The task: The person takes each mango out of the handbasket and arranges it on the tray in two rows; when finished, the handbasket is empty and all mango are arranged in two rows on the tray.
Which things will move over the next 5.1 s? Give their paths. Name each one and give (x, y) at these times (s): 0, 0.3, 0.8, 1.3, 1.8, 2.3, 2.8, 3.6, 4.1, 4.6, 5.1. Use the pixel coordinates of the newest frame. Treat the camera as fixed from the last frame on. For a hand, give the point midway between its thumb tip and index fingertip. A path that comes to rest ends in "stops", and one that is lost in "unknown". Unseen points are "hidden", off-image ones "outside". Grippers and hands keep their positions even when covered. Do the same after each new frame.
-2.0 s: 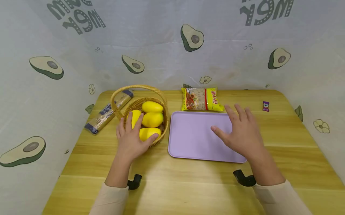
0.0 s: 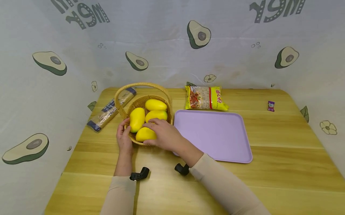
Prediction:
yellow mango: (147, 135) (147, 135) (147, 136) (146, 136) (145, 136) (145, 136) (145, 135) (152, 119) (164, 142) (189, 137) (188, 115)
right hand: (149, 135) (150, 134) (150, 134) (149, 135) (149, 136) (149, 136) (150, 136) (158, 120) (170, 142) (194, 132) (195, 109)

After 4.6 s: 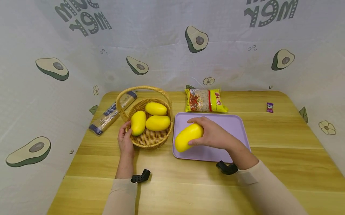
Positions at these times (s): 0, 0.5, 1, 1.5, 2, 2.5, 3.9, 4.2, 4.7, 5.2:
yellow mango: (189, 137) (187, 116) (184, 116) (181, 117) stops
right hand: (193, 133) (194, 111) (190, 108) (188, 109) (189, 110) (189, 111) (156, 129) (149, 127) (150, 127) (152, 127)

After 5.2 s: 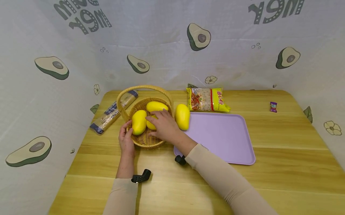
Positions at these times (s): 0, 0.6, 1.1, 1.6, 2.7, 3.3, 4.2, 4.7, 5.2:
yellow mango: (154, 123) (154, 123) (153, 124) (153, 124) (150, 120) (156, 134) (200, 122) (217, 117) (220, 119)
right hand: (153, 127) (154, 126) (156, 125) (156, 125) (152, 120) (159, 134) (203, 114) (223, 105) (227, 109)

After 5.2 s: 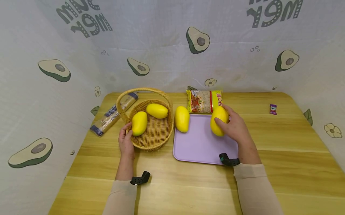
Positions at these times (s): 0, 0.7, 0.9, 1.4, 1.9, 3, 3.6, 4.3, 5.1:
right hand: (226, 111) (229, 116) (229, 116) (231, 116) (231, 116) (199, 123) (157, 132) (142, 115) (142, 117)

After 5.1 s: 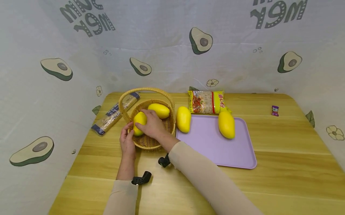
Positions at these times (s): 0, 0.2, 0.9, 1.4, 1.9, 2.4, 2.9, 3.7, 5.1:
yellow mango: (140, 123) (140, 123) (139, 123) (140, 124) (140, 126) (142, 122) (143, 125) (172, 146) (183, 142)
right hand: (144, 117) (144, 117) (144, 118) (144, 119) (143, 120) (145, 116) (145, 120) (172, 142) (191, 135)

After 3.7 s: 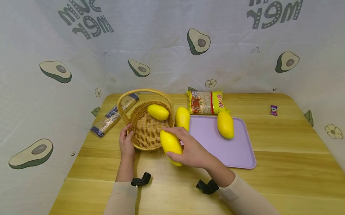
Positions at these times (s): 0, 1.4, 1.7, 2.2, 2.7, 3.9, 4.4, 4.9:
yellow mango: (171, 147) (182, 143) (182, 145) stops
right hand: (171, 142) (190, 136) stops

